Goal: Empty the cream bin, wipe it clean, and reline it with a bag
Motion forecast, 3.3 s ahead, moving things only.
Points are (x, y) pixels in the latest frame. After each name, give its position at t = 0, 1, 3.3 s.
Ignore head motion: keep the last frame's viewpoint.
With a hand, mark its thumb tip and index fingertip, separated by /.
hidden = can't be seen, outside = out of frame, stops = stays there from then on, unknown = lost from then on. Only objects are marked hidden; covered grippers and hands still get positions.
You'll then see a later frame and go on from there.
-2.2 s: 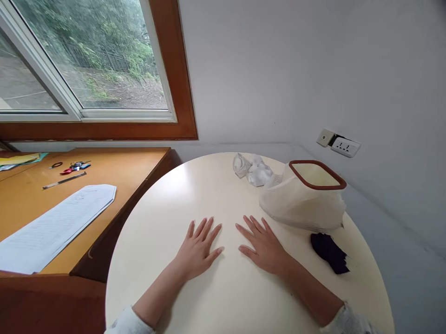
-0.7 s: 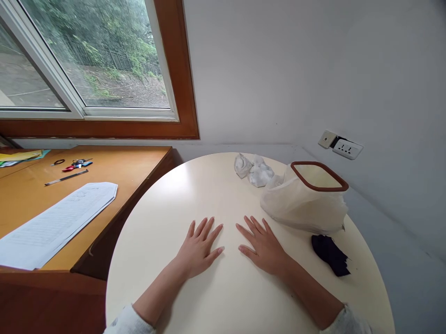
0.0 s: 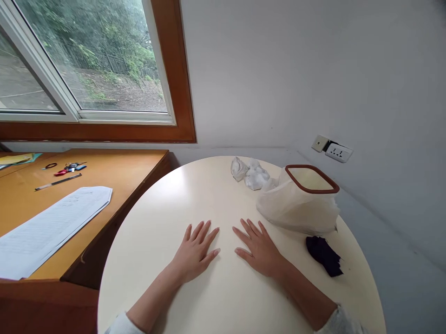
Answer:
cream plastic bin: (307, 199) (307, 199) (230, 227)
brown bin rim ring: (311, 179) (311, 179) (235, 225)
loose white plastic bin liner: (295, 205) (295, 205) (211, 239)
left hand: (215, 251)/(219, 229) (204, 230)/(209, 225) (225, 247)/(208, 212)
right hand: (237, 250)/(234, 229) (299, 204)/(303, 186) (247, 267)/(239, 265)

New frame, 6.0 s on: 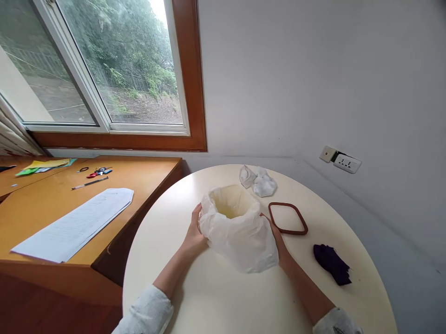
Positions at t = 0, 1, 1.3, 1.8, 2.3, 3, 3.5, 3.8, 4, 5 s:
loose white plastic bin liner: (237, 232) (231, 223) (230, 222) (230, 225) (227, 223) (230, 199) (230, 195) (232, 193) (233, 186) (235, 188)
left hand: (221, 234)/(206, 202) (198, 221)/(197, 206) (193, 224)/(194, 206) (192, 221)/(194, 210) (188, 214)/(190, 206) (183, 197)/(177, 173) (180, 190)/(183, 177) (194, 171)/(200, 161) (174, 179)/(178, 164) (159, 177)/(156, 174)
right hand: (262, 218)/(254, 216) (267, 225)/(264, 216) (269, 224)/(264, 215) (276, 220)/(267, 214) (277, 217)/(271, 214) (287, 191)/(280, 183) (288, 194)/(282, 185) (270, 181)/(264, 169) (291, 183)/(289, 174) (320, 175)/(313, 174)

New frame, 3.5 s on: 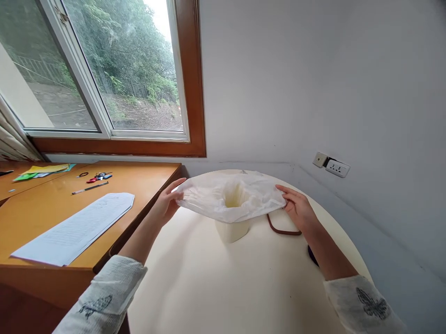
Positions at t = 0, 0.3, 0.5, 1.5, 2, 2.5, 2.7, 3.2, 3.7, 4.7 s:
loose white plastic bin liner: (230, 197) (232, 195) (234, 187) (235, 189) (236, 166) (231, 174) (218, 156) (202, 150) (209, 194) hidden
left hand: (184, 192)/(186, 180) (198, 174)/(203, 165) (180, 181)/(184, 168) (167, 179)/(164, 176) unknown
right hand: (282, 195)/(277, 187) (267, 183)/(261, 173) (285, 185)/(283, 177) (310, 177)/(304, 176) (304, 141)/(308, 139) (265, 124)/(248, 127) (263, 149)/(258, 132) (241, 178)/(241, 182) (266, 177)/(257, 167) (253, 192)/(253, 177)

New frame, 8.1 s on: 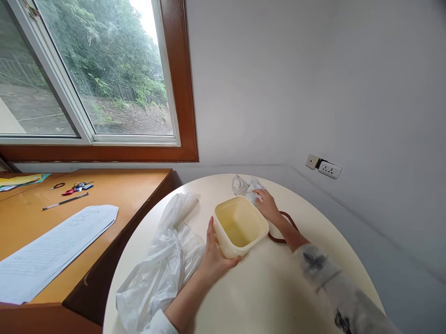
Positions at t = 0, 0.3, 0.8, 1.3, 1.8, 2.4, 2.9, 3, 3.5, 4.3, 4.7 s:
cream plastic bin: (240, 226) (238, 227) (237, 227) (238, 226) (238, 226) (240, 229) (240, 229) (241, 230) (238, 229) (234, 238) (232, 220)
knotted white plastic bag: (247, 188) (239, 187) (241, 187) (243, 188) (241, 190) (245, 179) (250, 170) (250, 168) (242, 176) (220, 212) (256, 191)
left hand: (241, 256)/(211, 217) (239, 258)/(210, 218) (237, 258)/(209, 218) (238, 258)/(210, 218) (237, 258)/(210, 218) (239, 261)/(212, 218) (239, 261)/(212, 218) (240, 261)/(213, 218) (238, 258)/(211, 217) (236, 254)/(211, 216) (231, 237)/(210, 211)
right hand: (258, 199)/(252, 191) (248, 193)/(246, 183) (250, 195)/(249, 186) (252, 196)/(249, 187) (248, 198)/(247, 193) (251, 172)/(253, 173) (256, 157)/(257, 157) (256, 155)/(257, 156) (249, 149)/(250, 152) (235, 180)/(235, 181) (269, 163)/(266, 167)

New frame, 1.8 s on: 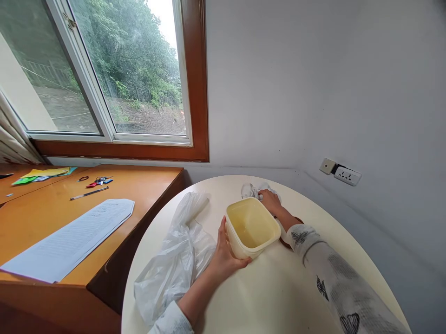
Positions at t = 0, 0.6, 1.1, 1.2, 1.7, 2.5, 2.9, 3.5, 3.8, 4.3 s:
cream plastic bin: (252, 227) (254, 231) (254, 231) (254, 231) (252, 230) (247, 239) (244, 221) (243, 205) stops
knotted white plastic bag: (255, 191) (261, 180) (268, 171) (268, 169) (267, 175) (254, 202) (277, 186) (278, 268) (268, 263) (258, 256)
left hand: (249, 260)/(223, 217) (251, 262)/(225, 217) (251, 263)/(226, 218) (252, 263)/(226, 218) (250, 260)/(224, 216) (248, 255)/(223, 216) (243, 238)/(223, 211) (246, 250)/(251, 245) (247, 256)/(253, 256) (245, 257)/(246, 260)
right hand: (259, 200)/(258, 195) (264, 174)/(265, 175) (271, 159)/(272, 159) (272, 157)/(272, 158) (267, 151)/(266, 154) (251, 181)/(250, 182) (288, 166)/(283, 169) (273, 238)/(269, 242) (267, 251)/(258, 249) (268, 267)/(259, 255)

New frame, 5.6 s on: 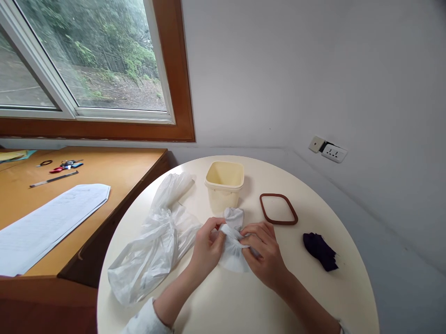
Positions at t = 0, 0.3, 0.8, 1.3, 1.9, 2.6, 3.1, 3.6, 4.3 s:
knotted white plastic bag: (233, 242) (236, 247) (232, 247) (233, 248) (232, 254) (228, 252) (231, 255) (238, 257) (240, 259)
left hand: (226, 229)/(229, 227) (228, 227)/(227, 227) (226, 226)/(225, 228) (228, 227)/(232, 224) (230, 231)/(230, 239) (228, 224)/(224, 231) (225, 227)/(223, 233) (226, 226)/(223, 236) (222, 226)/(220, 237)
right hand: (251, 243)/(242, 249) (254, 242)/(250, 248) (248, 242)/(238, 239) (250, 246)/(247, 252) (251, 240)/(242, 238) (249, 245)/(244, 248) (249, 238)/(245, 235) (250, 235)/(252, 241) (253, 235)/(253, 234)

